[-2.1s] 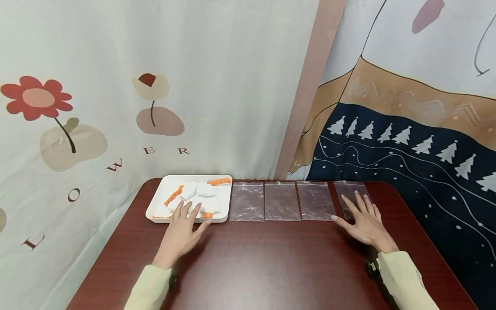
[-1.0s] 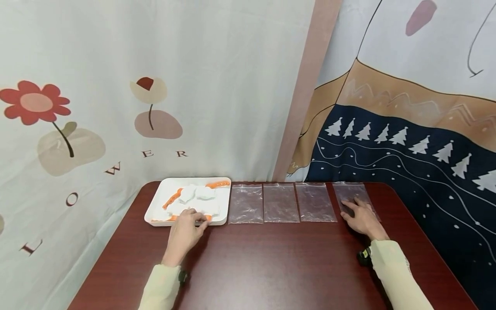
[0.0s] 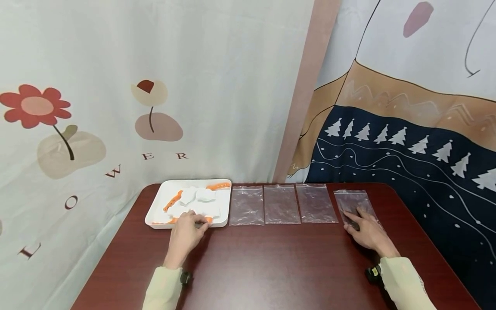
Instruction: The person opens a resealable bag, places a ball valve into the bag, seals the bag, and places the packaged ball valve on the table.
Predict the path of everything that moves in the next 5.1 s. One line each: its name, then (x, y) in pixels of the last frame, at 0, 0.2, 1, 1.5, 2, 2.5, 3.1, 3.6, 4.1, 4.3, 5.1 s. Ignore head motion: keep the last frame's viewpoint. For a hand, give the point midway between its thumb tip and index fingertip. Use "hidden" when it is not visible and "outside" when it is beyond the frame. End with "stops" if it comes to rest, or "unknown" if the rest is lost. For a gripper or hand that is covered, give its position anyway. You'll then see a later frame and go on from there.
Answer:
clear resealable plastic bag: (357, 209) (357, 211) (359, 219) (358, 222) (359, 221) (360, 221) (360, 222) (360, 223) (360, 221) (361, 220) (358, 215)
right hand: (338, 220) (339, 222) (341, 231) (347, 215) (359, 201) (360, 208) (359, 209) (358, 206) (359, 203) (361, 199) (359, 193)

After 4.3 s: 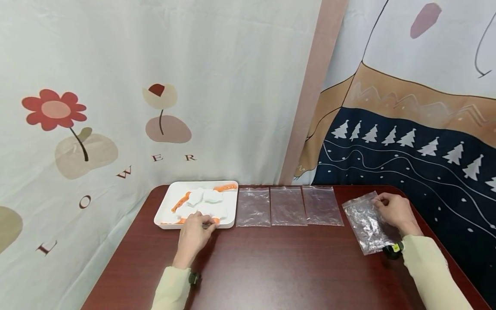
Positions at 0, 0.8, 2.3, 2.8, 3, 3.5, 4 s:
clear resealable plastic bag: (369, 222) (366, 217) (310, 222) (293, 230) (291, 235) stops
left hand: (209, 227) (209, 227) (245, 203) (268, 209) (271, 217) (271, 226) (271, 230)
right hand: (369, 202) (366, 195) (308, 206) (284, 215) (282, 218) (282, 220) (285, 212)

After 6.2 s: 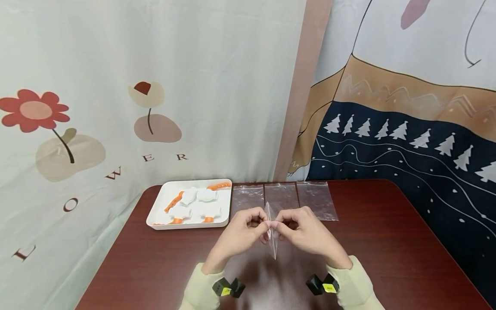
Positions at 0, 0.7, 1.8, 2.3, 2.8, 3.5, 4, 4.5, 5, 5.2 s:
clear resealable plastic bag: (273, 238) (275, 241) (272, 242) (270, 238) (272, 234) (277, 232) (283, 225) stops
left hand: (264, 227) (262, 233) (242, 233) (239, 236) (245, 233) (247, 231) (243, 219) (224, 209) (214, 211) (212, 213)
right hand: (266, 231) (271, 235) (282, 227) (279, 226) (279, 224) (280, 219) (282, 210) stops

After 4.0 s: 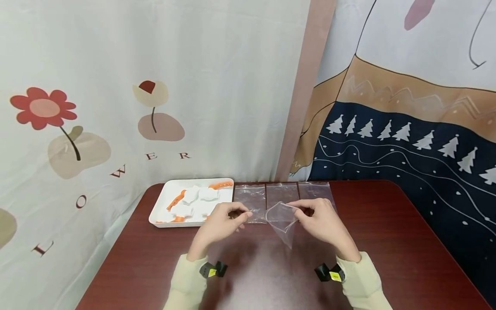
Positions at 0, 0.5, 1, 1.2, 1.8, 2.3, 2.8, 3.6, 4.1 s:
white ball valve with orange handle: (208, 215) (212, 214) (214, 213) (215, 213) (216, 213) (217, 210) (220, 204) (229, 198) (240, 196)
left hand: (245, 218) (226, 208) (216, 210) (213, 211) (210, 212) (211, 209) (218, 199) (227, 189) (236, 187)

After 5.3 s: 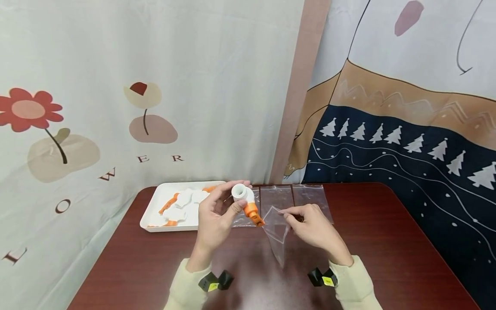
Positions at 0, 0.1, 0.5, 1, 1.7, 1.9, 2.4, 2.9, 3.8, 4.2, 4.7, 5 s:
clear resealable plastic bag: (277, 233) (277, 234) (279, 238) (278, 241) (278, 242) (278, 242) (278, 242) (276, 239) (279, 237) (274, 235) (271, 238) (268, 238)
white ball valve with orange handle: (247, 202) (250, 203) (262, 211) (267, 215) (274, 220) (275, 221) (275, 224) (274, 226) (284, 236) (274, 239) (268, 243) (265, 240)
left hand: (238, 193) (241, 195) (255, 202) (260, 205) (267, 212) (269, 213) (271, 215) (271, 220) (269, 221) (267, 218) (257, 220) (253, 218)
right hand: (275, 216) (274, 217) (274, 218) (273, 218) (272, 222) (273, 222) (273, 220) (274, 217) (277, 217) (271, 221) (270, 228) (272, 232)

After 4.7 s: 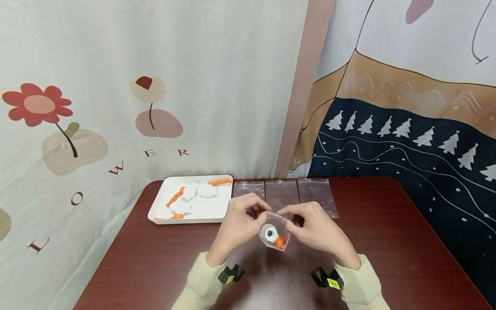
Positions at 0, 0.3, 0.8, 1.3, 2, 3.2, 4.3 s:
clear resealable plastic bag: (275, 232) (273, 231) (269, 226) (271, 231) (275, 234) (277, 220) (272, 227)
left hand: (261, 214) (258, 212) (253, 207) (250, 219) (247, 223) (254, 204) (264, 208)
right hand: (274, 222) (277, 226) (276, 239) (278, 234) (287, 222) (291, 206) (280, 209)

